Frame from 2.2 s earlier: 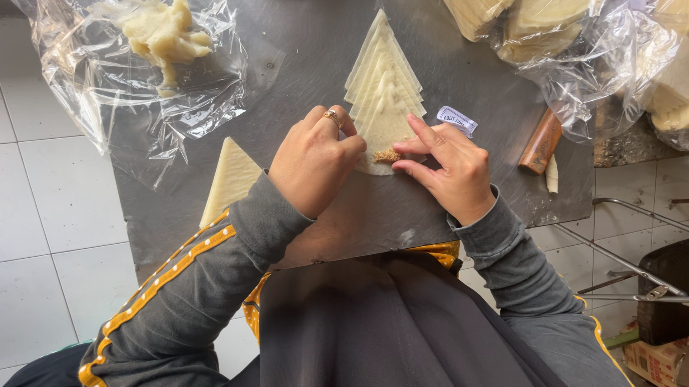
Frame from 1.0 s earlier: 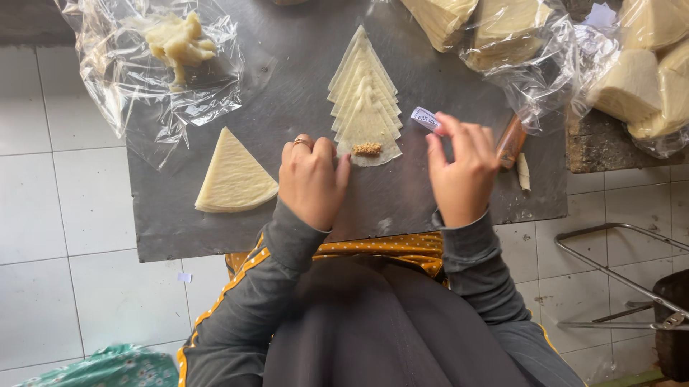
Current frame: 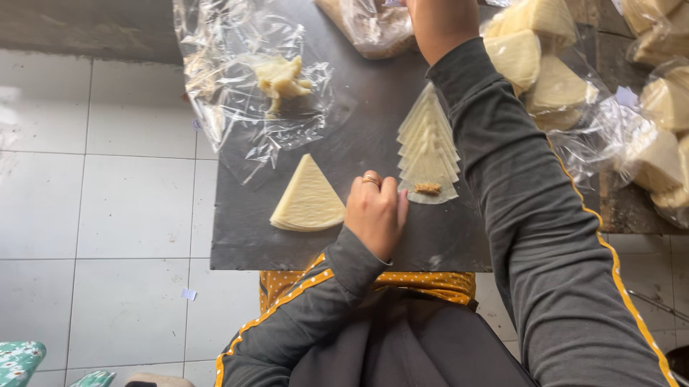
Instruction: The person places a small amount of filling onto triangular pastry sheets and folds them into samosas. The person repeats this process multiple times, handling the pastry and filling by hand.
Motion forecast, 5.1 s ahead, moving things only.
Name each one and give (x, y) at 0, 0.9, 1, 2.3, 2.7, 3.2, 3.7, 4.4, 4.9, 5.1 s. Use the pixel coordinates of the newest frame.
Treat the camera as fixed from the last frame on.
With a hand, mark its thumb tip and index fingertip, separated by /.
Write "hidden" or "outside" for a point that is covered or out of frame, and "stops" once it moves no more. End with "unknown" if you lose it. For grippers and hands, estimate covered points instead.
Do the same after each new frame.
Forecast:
small folded white paper scoop: hidden hidden (408, 14) (445, 184) (453, 183) (449, 111) (446, 35) (484, 144) stops
left hand: (404, 193)/(393, 193) (408, 191)/(396, 193) (408, 190)/(396, 193) (408, 192)/(395, 191) (408, 191)/(394, 192) (409, 194)/(397, 195) (412, 194)/(395, 191) (405, 188)/(391, 188) (412, 184)/(405, 183) (412, 185)/(408, 176)

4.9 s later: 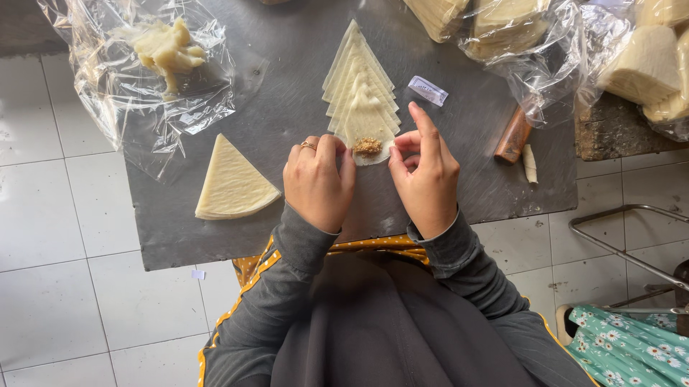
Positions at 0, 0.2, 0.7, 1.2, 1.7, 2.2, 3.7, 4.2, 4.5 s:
left hand: (349, 151)/(340, 151) (348, 152)/(340, 143) (348, 152)/(340, 147) (358, 156)/(354, 147) (355, 161)/(359, 150) (352, 167)/(366, 151) (356, 173)/(356, 155) (361, 147)/(354, 148) (360, 147)/(356, 142)
right hand: (394, 147)/(414, 104) (389, 148)/(417, 105) (391, 151)/(424, 105) (379, 152)/(403, 105) (383, 156)/(389, 112) (380, 157)/(379, 119) (379, 153)/(384, 135) (376, 149)/(384, 120) (379, 147)/(384, 123)

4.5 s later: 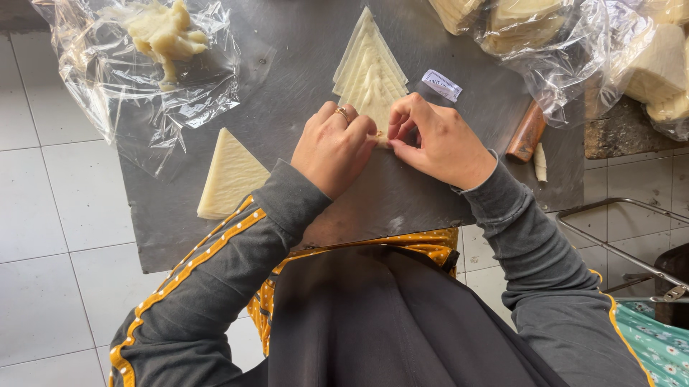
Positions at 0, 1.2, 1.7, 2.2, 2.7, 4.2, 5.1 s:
left hand: (371, 141)/(367, 136) (370, 153)/(367, 150) (367, 156)/(370, 139) (367, 155)/(371, 142) (369, 163)/(369, 152) (370, 156)/(376, 147) (370, 153)/(373, 148)
right hand: (391, 142)/(398, 117) (418, 140)/(439, 114) (403, 144)/(427, 120) (398, 153)/(413, 129) (396, 166)/(404, 143) (392, 143)/(392, 112) (390, 141)/(398, 120)

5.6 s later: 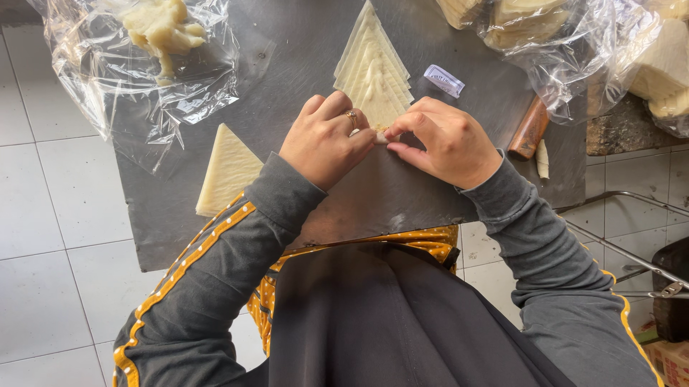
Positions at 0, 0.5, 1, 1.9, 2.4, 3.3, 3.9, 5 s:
triangular pastry sheet with filling: (380, 125) (381, 122) (381, 120) (383, 122) (381, 122) (380, 116) (379, 114) (379, 110)
left hand: (368, 142)/(365, 139) (364, 129)/(366, 131) (363, 127)/(364, 129) (369, 139)/(364, 135) (373, 133)/(365, 134) (366, 124)/(363, 126) (372, 122)/(370, 109) (367, 118)/(370, 117)
right hand: (392, 146)/(398, 129) (393, 130)/(400, 108) (395, 128)/(400, 102) (393, 131)/(398, 107) (393, 136)/(401, 115) (393, 120)/(399, 100) (393, 122)/(397, 100) (386, 124)/(391, 106)

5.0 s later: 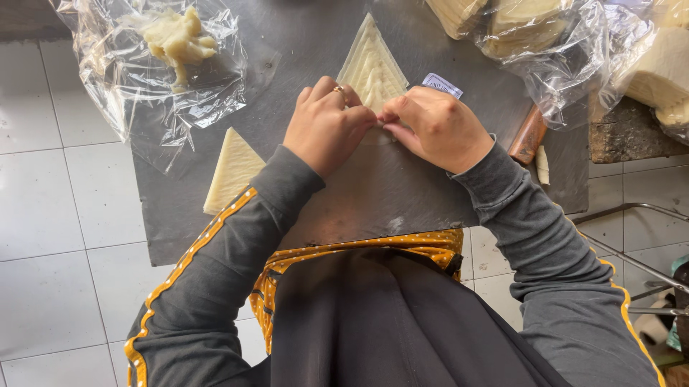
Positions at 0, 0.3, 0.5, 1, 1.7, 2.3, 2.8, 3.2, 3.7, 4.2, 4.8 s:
left hand: (368, 123)/(370, 121) (360, 134)/(369, 117) (370, 122)/(367, 123) (366, 115)/(367, 118) (372, 120)/(364, 121) (357, 130)/(362, 103) (358, 131)/(366, 113) (352, 110)/(357, 85) (301, 58)/(307, 41) (301, 77)/(318, 56) (358, 125)/(366, 104)
right hand: (386, 128)/(389, 110) (387, 127)/(392, 104) (390, 121)/(395, 98) (390, 119)/(395, 93) (401, 118)/(404, 90) (386, 121)/(391, 101) (384, 119)/(390, 99) (426, 98)/(453, 78) (574, 90)/(621, 80) (587, 201)/(603, 185) (392, 123)/(394, 109)

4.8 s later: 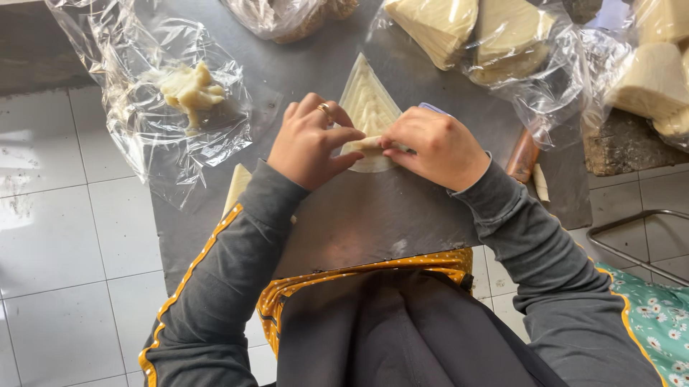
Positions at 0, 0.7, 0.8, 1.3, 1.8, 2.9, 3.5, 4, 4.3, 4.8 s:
triangular pastry sheet with filling: (369, 140) (374, 135) (373, 135) (372, 135) (376, 136) (375, 157) (373, 157) (372, 160) (369, 161) (364, 162)
left hand: (355, 155)/(361, 137) (362, 145)/(358, 148) (361, 145)/(359, 147) (359, 143)/(358, 145) (358, 155)/(361, 135) (354, 190)/(361, 159) (342, 193)/(349, 180) (337, 193)/(341, 185) (333, 195)/(335, 185) (331, 197)/(337, 185)
right hand: (386, 153)/(387, 140) (384, 143)/(387, 130) (386, 142)/(387, 128) (381, 148)/(383, 131) (389, 139)/(400, 122) (398, 169)/(393, 155) (402, 178)/(402, 166) (406, 171)/(376, 143) (401, 167)/(368, 138) (388, 175)/(351, 152)

